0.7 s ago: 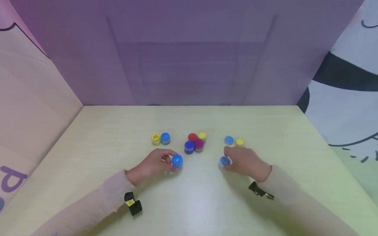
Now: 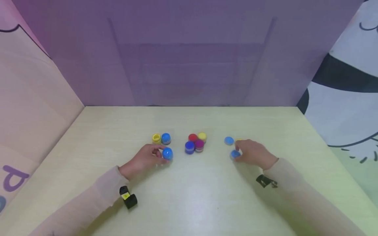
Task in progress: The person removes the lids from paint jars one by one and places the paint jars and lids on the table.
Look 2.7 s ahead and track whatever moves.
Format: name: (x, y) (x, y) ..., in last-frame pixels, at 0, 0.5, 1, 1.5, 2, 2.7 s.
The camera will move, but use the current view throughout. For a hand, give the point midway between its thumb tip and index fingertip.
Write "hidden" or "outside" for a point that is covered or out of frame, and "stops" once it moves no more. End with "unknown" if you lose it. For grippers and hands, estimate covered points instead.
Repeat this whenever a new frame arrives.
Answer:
right hand: (236, 156) (241, 154) (242, 153) (242, 153) (232, 151) (211, 147)

